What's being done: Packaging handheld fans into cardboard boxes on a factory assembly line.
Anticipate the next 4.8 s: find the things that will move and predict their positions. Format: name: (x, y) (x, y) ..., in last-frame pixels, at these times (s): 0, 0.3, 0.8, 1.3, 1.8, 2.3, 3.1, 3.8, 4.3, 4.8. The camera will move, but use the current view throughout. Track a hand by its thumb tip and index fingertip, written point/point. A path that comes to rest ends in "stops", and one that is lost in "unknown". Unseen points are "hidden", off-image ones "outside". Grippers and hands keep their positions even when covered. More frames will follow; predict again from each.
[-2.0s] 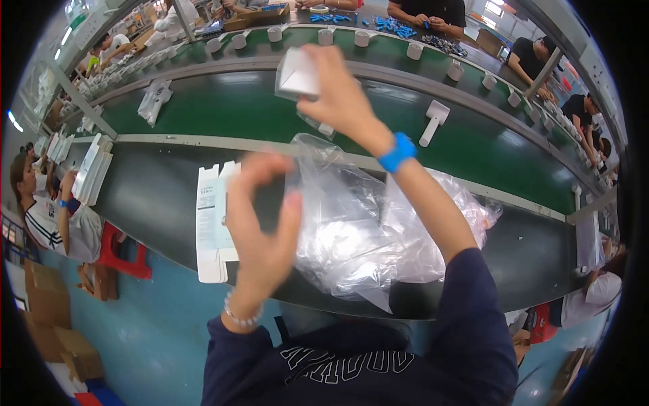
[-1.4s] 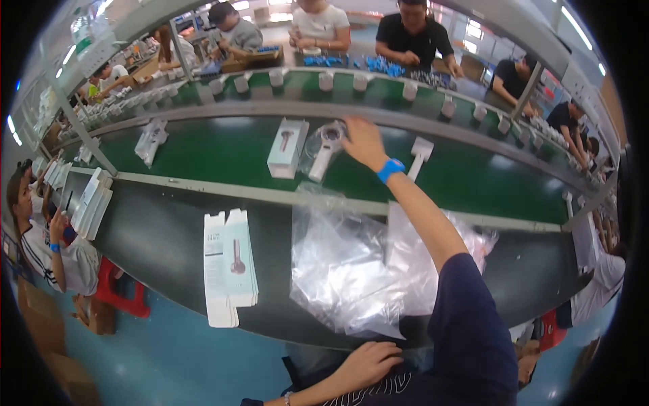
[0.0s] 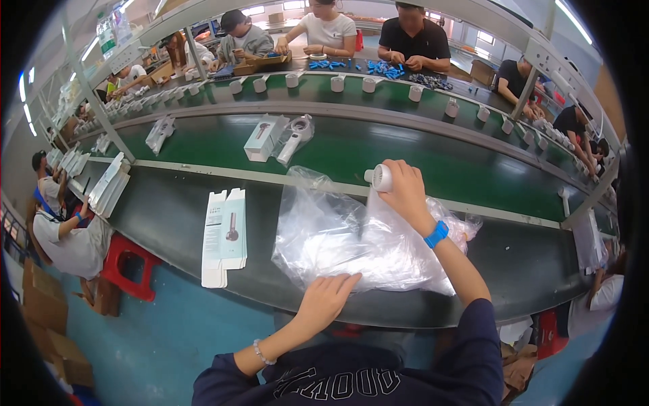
white handheld fan: (380, 178) (386, 184) (425, 223) (443, 269) (403, 302) (432, 294) (452, 289) (437, 283) (438, 287) (423, 288)
small clear plastic bag: hidden hidden hidden hidden (336, 264) (383, 267) (395, 300) (409, 265) (392, 261) (404, 269)
left hand: (344, 293)/(356, 275) (364, 285)/(375, 266) (343, 296)/(355, 282) (343, 297)/(329, 288) (343, 281)/(335, 282) (367, 276)/(373, 269) (375, 262)/(379, 254) (381, 267)/(411, 237) (412, 306)/(442, 262) (405, 310)/(435, 251)
right hand: (382, 188)/(385, 166) (390, 200)/(400, 171) (422, 242)/(444, 213) (444, 285)/(465, 252) (407, 315)/(417, 274) (449, 302)/(447, 269) (467, 292)/(477, 281) (426, 296)/(459, 263) (418, 302)/(455, 265) (412, 310)/(448, 268)

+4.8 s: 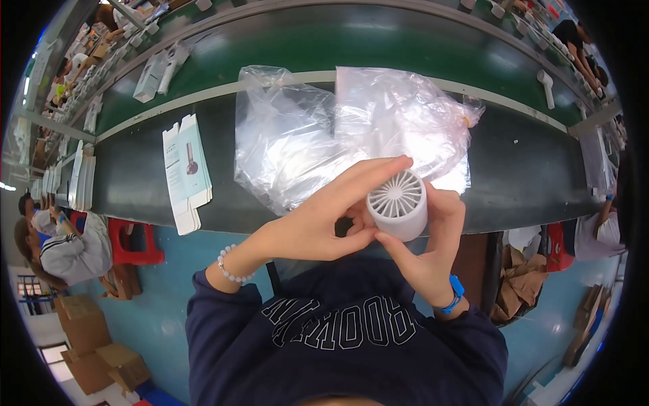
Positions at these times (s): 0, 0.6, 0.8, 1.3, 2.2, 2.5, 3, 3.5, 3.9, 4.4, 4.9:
white handheld fan: (396, 203) (402, 191) (398, 180) (404, 149) (441, 105) (442, 96) (112, 91) (367, 25) outside stops
small clear plastic bag: (375, 173) (398, 160) (398, 156) (399, 147) (426, 110) (427, 100) (119, 82) (363, 32) outside stops
white and mint fan box: (187, 171) (187, 171) (187, 171) (187, 171) (187, 171) (187, 171) (187, 171) (187, 171) (187, 166) (280, 15) (392, 11)
left hand: (371, 236)/(403, 159) (373, 199)/(415, 176) (379, 212)/(413, 196) (378, 171)/(401, 172) (378, 127)/(395, 120) (410, 133)/(418, 131) (255, 97)/(235, 68) (217, 161)/(170, 150) (209, 157)/(163, 154) (310, 77)/(238, 12) (387, 92)/(357, 13)
right hand: (381, 234)/(423, 183) (390, 204)/(411, 163) (390, 199)/(415, 159) (394, 161)/(417, 116) (414, 104)/(431, 72) (412, 100)/(429, 73) (401, 7)/(405, 10) (400, 11)/(411, 20) (396, 5)/outside (352, 78)/outside (392, 37)/(410, 23)

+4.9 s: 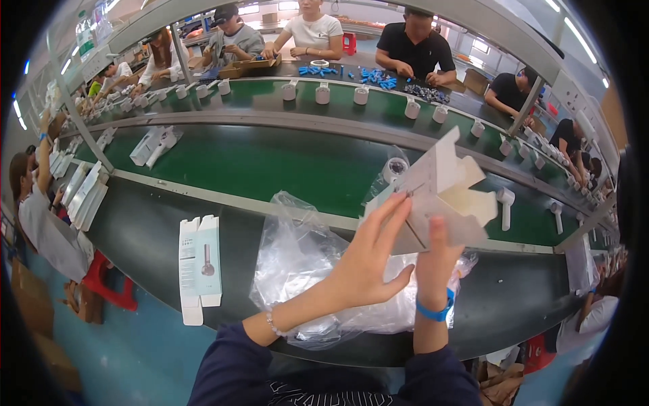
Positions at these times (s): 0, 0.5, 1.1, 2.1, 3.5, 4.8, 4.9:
white and mint fan box: (431, 198) (403, 209) (400, 236) (396, 241) (396, 241) (282, 148) (258, 155)
left hand: (406, 264)/(405, 199) (392, 246)/(379, 184) (403, 271)/(406, 218) (404, 282)/(410, 263) (391, 262)/(392, 242) (361, 342)/(371, 333) (356, 353)/(365, 343)
right hand: (423, 217)/(437, 196) (415, 235)/(436, 175) (400, 238)/(409, 193) (400, 241)/(411, 195) (416, 229)/(401, 211) (294, 169)/(292, 125) (259, 178)/(252, 152)

